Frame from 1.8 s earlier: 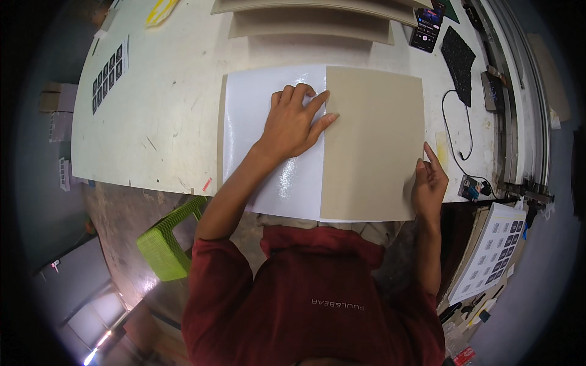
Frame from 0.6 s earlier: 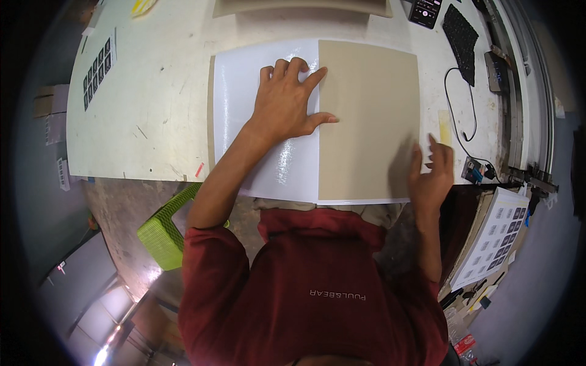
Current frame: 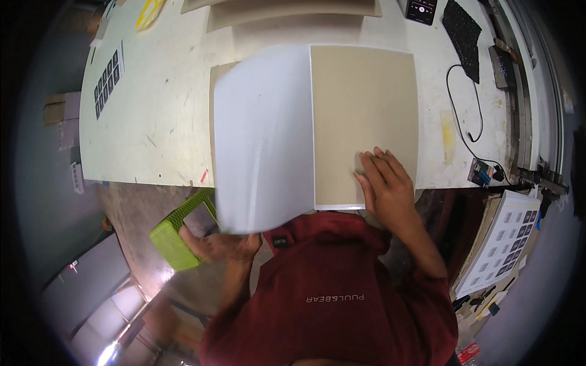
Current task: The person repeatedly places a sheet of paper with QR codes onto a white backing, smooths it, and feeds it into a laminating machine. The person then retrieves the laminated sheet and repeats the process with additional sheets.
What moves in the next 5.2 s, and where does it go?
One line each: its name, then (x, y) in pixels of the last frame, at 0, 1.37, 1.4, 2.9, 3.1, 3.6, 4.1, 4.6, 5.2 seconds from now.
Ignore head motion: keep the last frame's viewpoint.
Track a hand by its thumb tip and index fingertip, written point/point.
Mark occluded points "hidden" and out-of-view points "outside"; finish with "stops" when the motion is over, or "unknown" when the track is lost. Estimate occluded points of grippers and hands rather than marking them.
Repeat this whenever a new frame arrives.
glossy QR code sheet: (267, 142) (360, 135) (360, 135) (360, 135) (360, 135) (360, 135) (360, 135) (360, 135) hidden
glossy QR code sheet: (499, 242) (499, 242) (499, 242) hidden hidden (546, 94) hidden (511, 91) (315, 124)
left hand: (263, 221)/(206, 223) (362, 176)/(326, 119) (361, 174)/(326, 118) (517, 144)/(531, 133) (532, 123)/(537, 109) (530, 68)/(523, 64) unknown
right hand: (362, 175)/(364, 156) (369, 148)/(388, 105) (368, 171)/(387, 127) unknown

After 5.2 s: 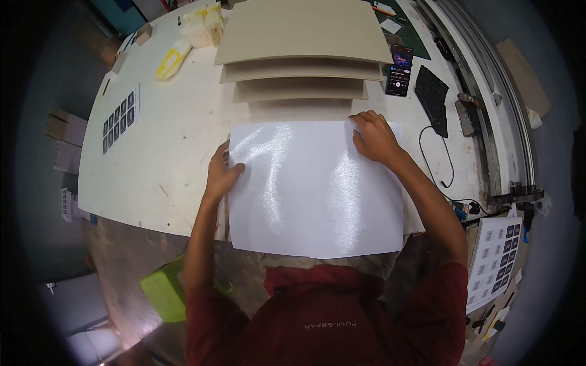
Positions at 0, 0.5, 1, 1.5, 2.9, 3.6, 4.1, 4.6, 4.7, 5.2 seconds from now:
glossy QR code sheet: (316, 188) (318, 187) (287, 208) (287, 208) (287, 208) (287, 208) (281, 205) (355, 183) stops
tan cardboard sheet: (302, 29) (298, 28) (486, 111) (365, 186) (361, 188) (357, 185) (357, 185) hidden hidden hidden
left hand: (242, 167)/(231, 142) (254, 175)/(243, 138) (295, 168)/(291, 141) (317, 154)/(316, 139) (328, 182)/(319, 143) (324, 210)/(322, 158) (277, 263)/(215, 253) (356, 238)/(331, 191) (357, 240)/(329, 191) (357, 243)/(327, 191)
right hand: (358, 133)/(354, 120) (340, 60)/(343, 37) (508, 165)/(520, 156) (404, 207)/(412, 188) (402, 206)/(407, 187) (353, 231)/(360, 211) (354, 236)/(359, 215) (367, 228)/(367, 192) (335, 214)/(333, 177) (354, 208)/(356, 172)

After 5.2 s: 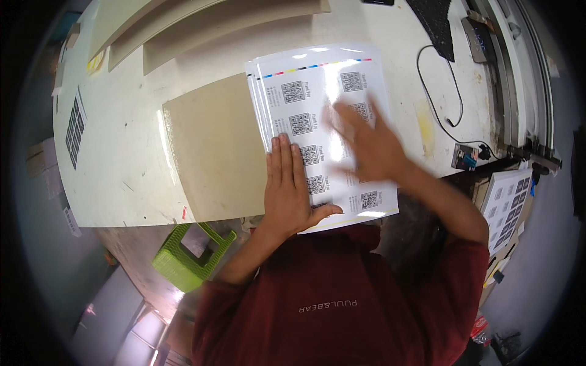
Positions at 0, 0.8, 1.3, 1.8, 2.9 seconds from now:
glossy QR code sheet: (325, 137) (330, 144) (325, 145) (332, 148) (334, 143)
left hand: (341, 205)/(293, 146) (298, 151)/(251, 124) (304, 144)/(251, 121) (288, 139)/(237, 117) (336, 56)/(311, 38)
right hand: (334, 159)/(331, 112) (374, 131)/(395, 99) (358, 141)/(388, 97) (377, 137)/(391, 93) (347, 200)/(333, 192)

